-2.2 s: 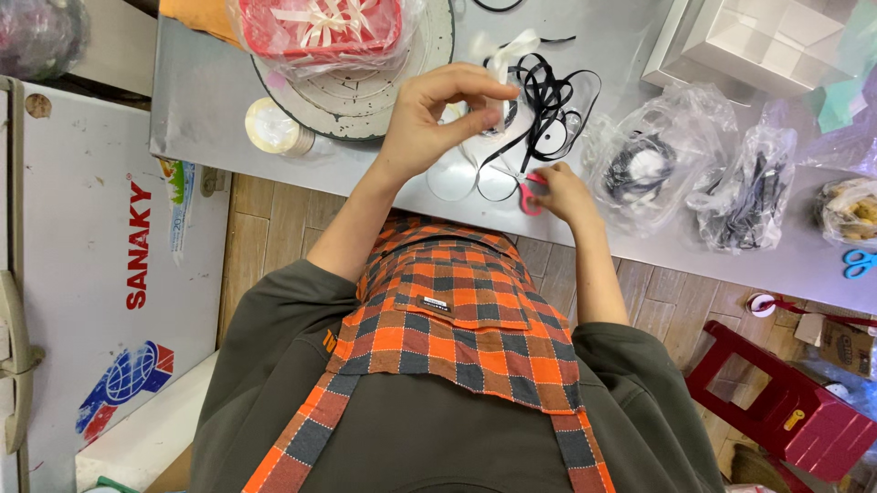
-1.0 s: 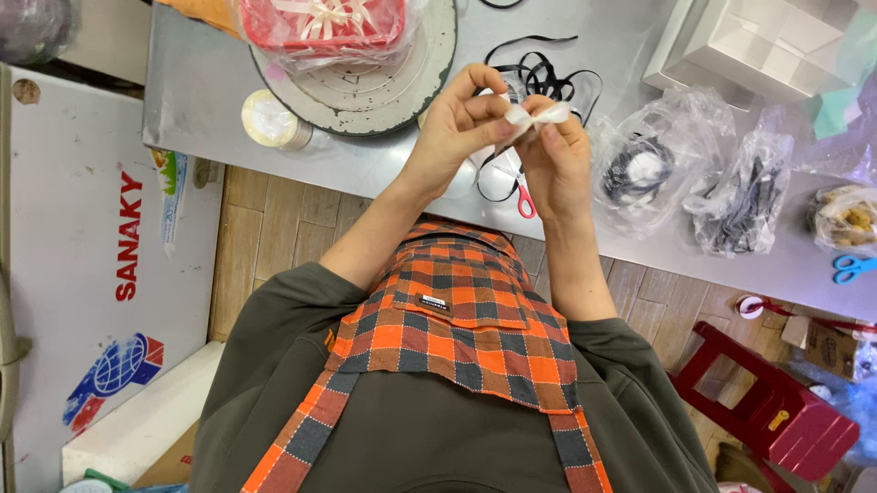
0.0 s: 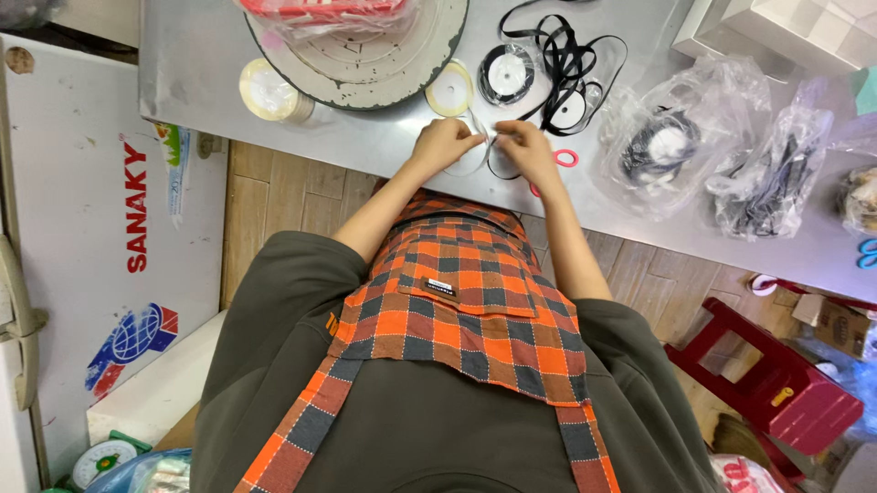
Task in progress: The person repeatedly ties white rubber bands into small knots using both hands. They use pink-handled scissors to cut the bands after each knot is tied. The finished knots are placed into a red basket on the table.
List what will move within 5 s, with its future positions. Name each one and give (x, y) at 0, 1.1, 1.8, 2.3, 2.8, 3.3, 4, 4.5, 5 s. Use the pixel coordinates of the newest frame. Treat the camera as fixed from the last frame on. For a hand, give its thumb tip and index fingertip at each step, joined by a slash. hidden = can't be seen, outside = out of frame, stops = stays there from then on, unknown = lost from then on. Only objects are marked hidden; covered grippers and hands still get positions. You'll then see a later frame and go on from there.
white ribbon bow: (484, 140) (647, 151) (718, 167) (693, 179) (682, 148) (668, 171) (651, 168) (644, 187) (671, 183)
left hand: (490, 133)/(474, 138) (652, 135)/(637, 123) (658, 166)/(632, 165) (654, 168)/(640, 167) (656, 142)/(673, 131) (662, 184)/(688, 169) (638, 185)/(671, 163) (654, 166)/(673, 139) (656, 181)/(677, 157)
right hand: (497, 131)/(497, 120) (661, 149)/(650, 151) (817, 170)/(753, 177) (769, 184)/(735, 180) (680, 162)/(686, 142) (669, 152)/(657, 142) (648, 182)/(635, 158) (664, 191)/(648, 184) (673, 179)/(693, 184)

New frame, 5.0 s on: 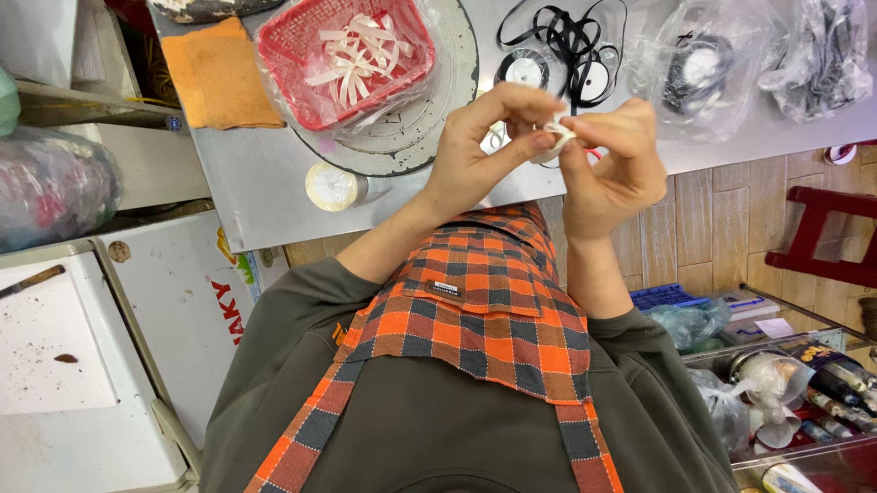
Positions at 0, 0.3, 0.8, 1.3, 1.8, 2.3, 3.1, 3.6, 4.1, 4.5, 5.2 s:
white ribbon bow: (558, 136) (552, 113) (536, 106) (539, 115) (536, 120) (570, 109) (536, 128) (542, 136) (555, 133) (560, 132) (564, 126)
left hand: (547, 139)/(553, 110) (508, 105)/(505, 101) (541, 132)/(519, 65) (537, 149)/(517, 96) (526, 133)/(511, 72) (535, 147)/(528, 70) (526, 104)/(518, 86) (531, 111)/(521, 97) (540, 122)/(532, 113) (538, 127)/(529, 107) (529, 138)/(531, 93)
right hand: (563, 131)/(582, 127) (590, 119)/(607, 115) (584, 121)/(595, 122) (608, 117)/(618, 93) (542, 123)/(549, 110) (568, 116)/(574, 110) (552, 146)/(568, 117) (554, 134)/(569, 130) (598, 114)/(600, 104) (590, 103)/(596, 94) (591, 96)/(616, 97)

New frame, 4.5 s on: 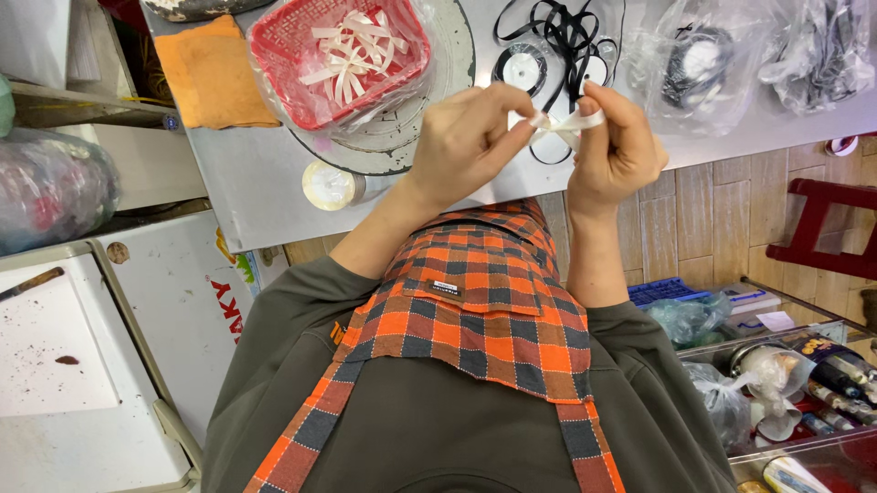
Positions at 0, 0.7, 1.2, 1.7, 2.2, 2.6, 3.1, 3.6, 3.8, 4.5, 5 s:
pink-handled scissors: (581, 141) (581, 141) (581, 141) (581, 141) (581, 141) (581, 141) (581, 141) (581, 141) (581, 141) (586, 135) (588, 166)
white ribbon bow: (558, 127) (563, 122) (550, 116) (547, 114) (549, 121) (560, 128) (539, 135) (572, 94) (563, 116) (551, 81) (532, 62)
left hand: (535, 123)/(526, 103) (527, 135)/(527, 88) (522, 113)/(545, 89) (526, 98)/(514, 85) (525, 106)/(503, 115) (538, 133)/(511, 102) (531, 136)/(513, 87) (545, 145)/(530, 94) (538, 152)/(520, 101) (517, 140)/(536, 102) (511, 146)/(535, 86)
right hand: (589, 97)/(594, 88) (590, 90)/(615, 90) (565, 95)/(580, 99) (574, 101)/(590, 111) (573, 105)/(602, 152) (583, 108)/(600, 153) (548, 158)/(550, 136) (566, 109)/(577, 107) (572, 116)/(570, 121) (588, 157)/(597, 128) (584, 184)/(597, 163)

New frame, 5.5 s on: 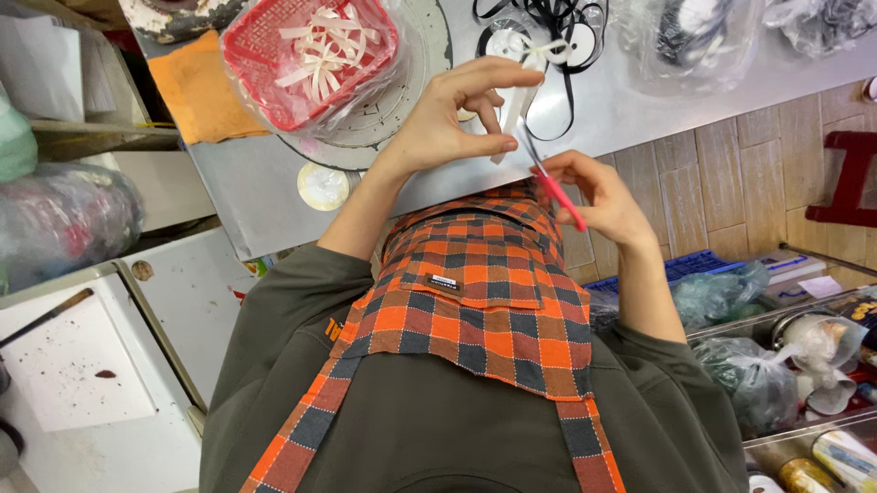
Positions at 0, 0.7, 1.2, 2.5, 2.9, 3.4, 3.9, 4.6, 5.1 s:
pink-handled scissors: (545, 178) (550, 141) (570, 95) stops
white ribbon bow: (534, 55) (503, 29) (515, 80) (523, 103) (535, 98) (527, 94) (524, 85) (551, 98) (540, 99)
left hand: (507, 148)/(531, 83) (491, 96)/(504, 54) (502, 108)/(493, 99) (510, 83)/(497, 79) (512, 91)/(491, 69) (523, 100)/(493, 55) (522, 91)/(486, 52) (534, 125)/(511, 73) (521, 98)/(526, 77)
right hand: (555, 220)/(545, 169) (554, 162)/(555, 135) (538, 113)/(538, 87) (542, 82)/(544, 69) (559, 90)/(578, 108) (536, 111)/(563, 79) (526, 110)/(566, 63) (569, 64)/(575, 54) (555, 77)/(581, 84)

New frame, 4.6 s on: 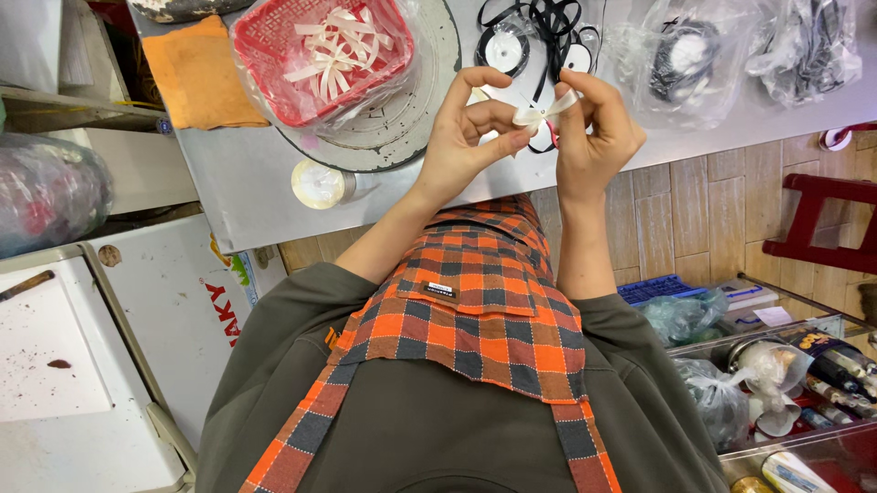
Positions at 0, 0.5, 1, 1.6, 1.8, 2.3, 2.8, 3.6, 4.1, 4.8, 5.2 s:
white ribbon bow: (543, 115) (532, 114) (529, 110) (409, 49) (327, 41) hidden hidden hidden hidden hidden hidden
white ribbon bow: hidden hidden hidden (471, 139) (471, 139) (491, 114) (522, 133) (555, 126) (563, 113) (547, 123) (536, 133)
left hand: (524, 139)/(506, 86) (513, 111)/(520, 92) (506, 102)/(509, 85) (397, 60)/(381, 20) (304, 22)/outside (466, 102)/(462, 67) (507, 139)/(493, 146) (518, 124)/(528, 128) (536, 129)/(549, 109) (533, 133)/(548, 114) (520, 144)/(544, 116)
right hand: (563, 84)/(569, 75) (548, 94)/(572, 104) (551, 102)/(573, 116) (553, 113)/(569, 81) (534, 111)/(541, 95) (506, 113)/(510, 107) (570, 136)/(551, 115) (617, 114)/(595, 122) (572, 125)/(571, 110) (548, 119)/(540, 121) (550, 138)/(529, 130)

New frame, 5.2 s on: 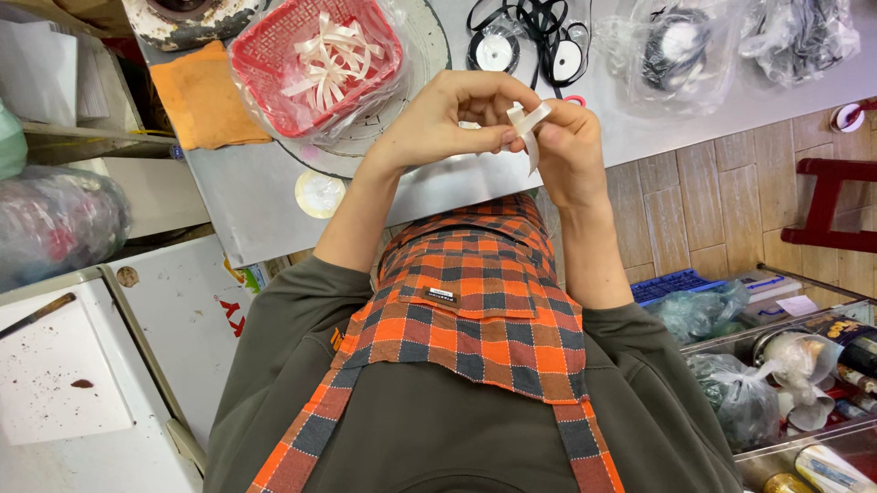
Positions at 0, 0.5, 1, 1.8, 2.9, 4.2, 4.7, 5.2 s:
white ribbon bow: (526, 123) (525, 118) (530, 112) (527, 114) (519, 110) (518, 124) (557, 116) (542, 121)
left hand: (513, 137)/(535, 107) (509, 143)/(533, 113) (519, 125)/(510, 93) (522, 125)/(492, 90) (508, 103)/(498, 56) (514, 139)/(500, 74) (523, 153)/(530, 73) (511, 101)/(528, 75)
right hand: (544, 128)/(522, 122) (521, 121)/(519, 117) (530, 115)/(520, 112) (535, 113)/(547, 109) (559, 119)/(571, 115) (526, 126)/(534, 120) (563, 123)/(567, 122) (543, 124)/(551, 124)

